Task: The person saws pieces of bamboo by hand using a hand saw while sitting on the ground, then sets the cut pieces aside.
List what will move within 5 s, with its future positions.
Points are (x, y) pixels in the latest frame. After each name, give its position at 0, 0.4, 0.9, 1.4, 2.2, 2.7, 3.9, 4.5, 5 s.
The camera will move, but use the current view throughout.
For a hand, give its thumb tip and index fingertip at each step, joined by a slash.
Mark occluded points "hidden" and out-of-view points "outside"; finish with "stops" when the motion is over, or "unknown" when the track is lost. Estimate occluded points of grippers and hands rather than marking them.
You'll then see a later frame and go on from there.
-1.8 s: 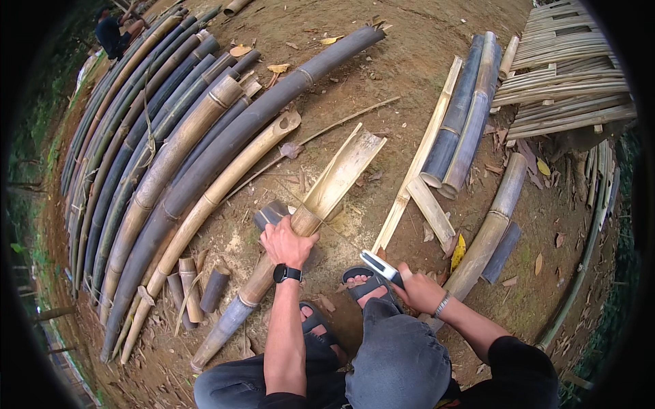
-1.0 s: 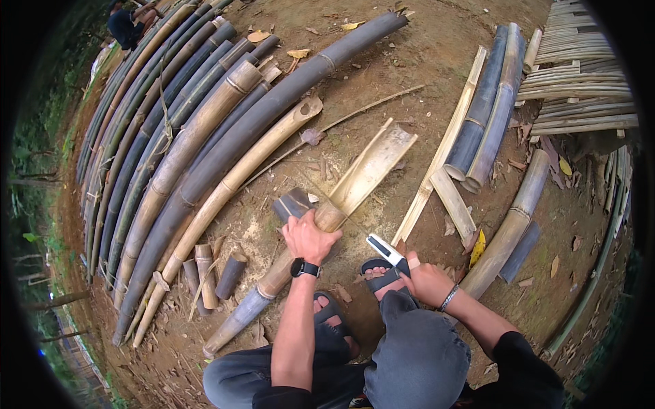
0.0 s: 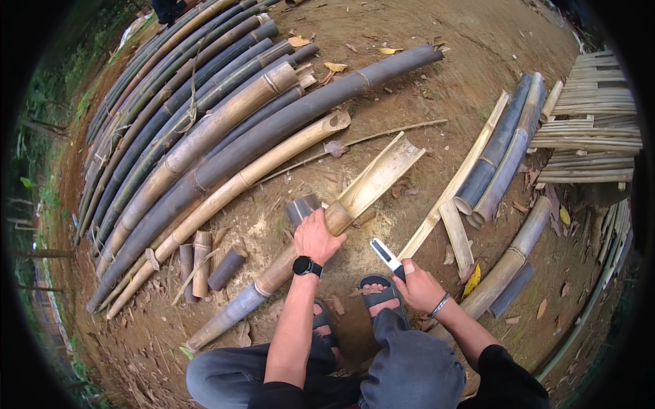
bamboo pole with a split-open end: (318, 233) (310, 243) (308, 245) (313, 239) (313, 234) (315, 235) (312, 234) (310, 237) (307, 238)
hand saw with a white and black handle: (372, 242) (398, 258) (390, 249) (392, 258) (388, 274) (364, 246) (355, 241) (378, 275) (378, 282)
left hand: (344, 233)/(322, 217) (349, 232)/(327, 218) (345, 236)/(324, 223) (343, 232)/(322, 216) (339, 235)/(317, 214) (336, 236)/(316, 218) (335, 237)/(314, 218) (332, 240)/(311, 218) (329, 242)/(306, 220)
right hand: (394, 278)/(403, 263) (414, 293)/(424, 278) (412, 287)/(420, 271) (411, 292)/(420, 278) (411, 303)/(420, 291) (392, 284)/(401, 269) (384, 284)/(393, 269) (398, 309)/(407, 295) (401, 318)/(412, 302)

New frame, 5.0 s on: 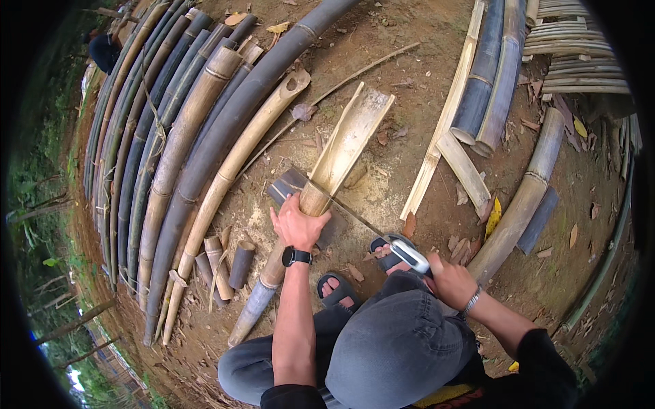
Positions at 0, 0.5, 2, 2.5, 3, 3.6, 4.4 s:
hand saw with a white and black handle: (390, 242) (360, 217) (365, 211) (389, 236) (362, 209) (356, 204) (371, 219)
right hand: (421, 278)/(431, 258) (403, 257)/(411, 237) (406, 251)/(413, 235) (421, 270)/(430, 254) (404, 253)/(414, 234) (391, 242)/(402, 225) (400, 254)/(412, 236)

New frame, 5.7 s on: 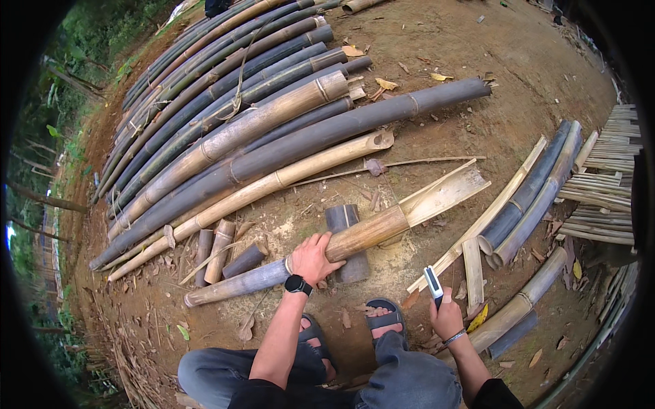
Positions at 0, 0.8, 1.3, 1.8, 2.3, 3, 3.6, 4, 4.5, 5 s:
bamboo pole with a split-open end: (343, 244) (335, 238) (332, 237) (337, 240) (333, 234) (330, 237) (333, 233) (330, 235) stops
hand saw with a white and black handle: (427, 269) (414, 278) (415, 279) (413, 253) (422, 281) (407, 254) (420, 287) (411, 288) (409, 291) (408, 281)
left hand: (342, 265)/(329, 233) (365, 240)/(353, 221) (363, 237)/(349, 221) (369, 239)/(356, 223) (366, 233)/(352, 217) (365, 236)/(351, 218) (362, 235)/(348, 213) (356, 235)/(342, 217) (355, 238)/(343, 216) (359, 242)/(345, 220)
right hand: (431, 302)/(442, 291) (417, 314)/(428, 299) (421, 317)/(432, 303) (418, 296)/(431, 281) (428, 321)/(439, 307) (419, 299)/(433, 282) (431, 327)/(443, 314) (419, 331)/(432, 314) (419, 328)/(430, 315) (423, 323)/(435, 311)

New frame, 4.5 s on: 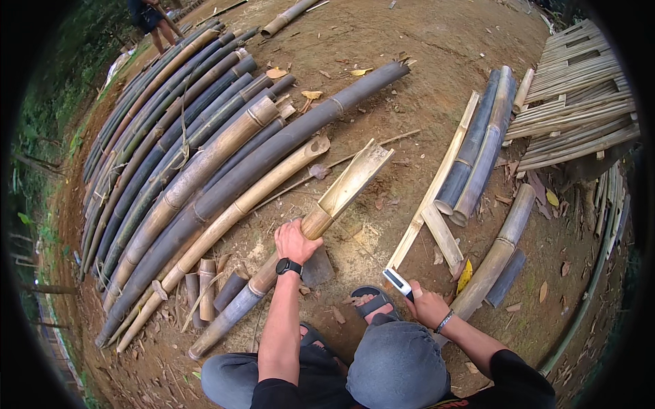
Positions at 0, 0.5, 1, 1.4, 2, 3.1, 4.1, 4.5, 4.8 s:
bamboo pole with a split-open end: (296, 243) (298, 247) (304, 248) (301, 251) (300, 252) (302, 256) (299, 252) (305, 246) (302, 246)
hand saw with a white and black handle: (385, 271) (378, 261) (369, 248) (388, 262) (390, 260) (374, 237) (382, 255) (378, 261) (374, 268)
left hand: (319, 239)/(303, 224) (324, 242)/(306, 226) (330, 243)/(312, 227) (331, 239)/(312, 226) (334, 242)/(315, 227) (337, 241)/(319, 229) (331, 245)/(314, 231) (328, 243)/(308, 226) (323, 247)/(303, 231)
right hand: (406, 301)/(413, 286) (405, 294)/(413, 280) (393, 280)/(401, 268) (404, 288)/(412, 275) (408, 288)/(416, 271) (400, 273)/(407, 259) (406, 290)/(412, 274) (401, 291)/(407, 276) (410, 299)/(407, 284)

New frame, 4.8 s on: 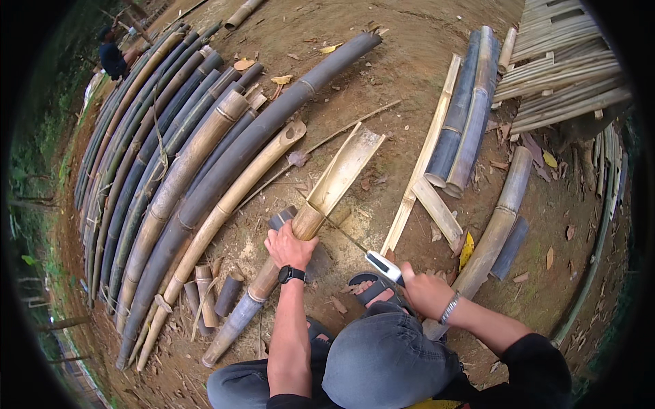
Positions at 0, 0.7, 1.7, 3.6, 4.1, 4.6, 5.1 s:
hand saw with a white and black handle: (367, 255) (348, 232) (357, 245) (379, 258) (355, 234) (378, 262) (371, 260)
right hand: (409, 285)/(405, 269) (392, 268)/(390, 251) (391, 277)/(395, 261) (403, 284)/(408, 267) (394, 273)/(401, 259) (399, 286)/(407, 270) (401, 286)/(408, 272)

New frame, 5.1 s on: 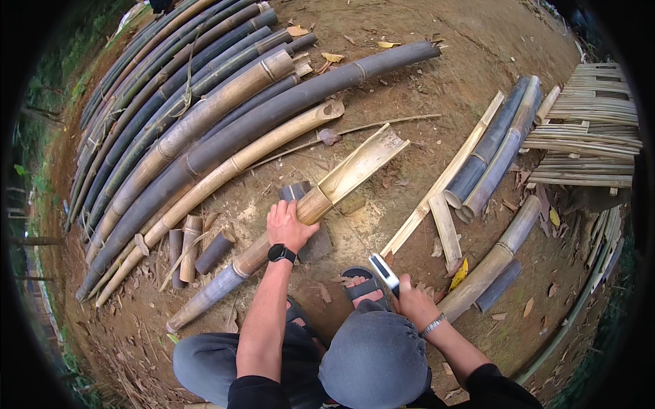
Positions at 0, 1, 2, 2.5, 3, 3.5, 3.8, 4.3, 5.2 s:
bamboo pole with a split-open end: (292, 223) (307, 228) (299, 230) (300, 231) (299, 232) (295, 224) (299, 228) (276, 242) (280, 240)
hand saw with a white and black handle: (372, 257) (374, 260) (355, 233) (373, 261) (358, 253) (360, 251) (381, 266) (381, 245) (401, 241)
left hand: (317, 224)/(299, 204) (323, 231)/(305, 212) (323, 230)/(304, 211) (323, 233)/(304, 213) (319, 234)/(301, 214) (315, 229)/(295, 210) (323, 229)/(303, 209) (282, 242)/(266, 209) (252, 278)/(235, 264)
right hand: (395, 290)/(405, 279) (396, 296)/(401, 285) (380, 278)/(390, 266) (385, 287)/(394, 273) (381, 287)/(391, 275) (382, 286)/(392, 276) (399, 299)/(410, 286) (390, 281)/(405, 272) (407, 271)/(423, 264)

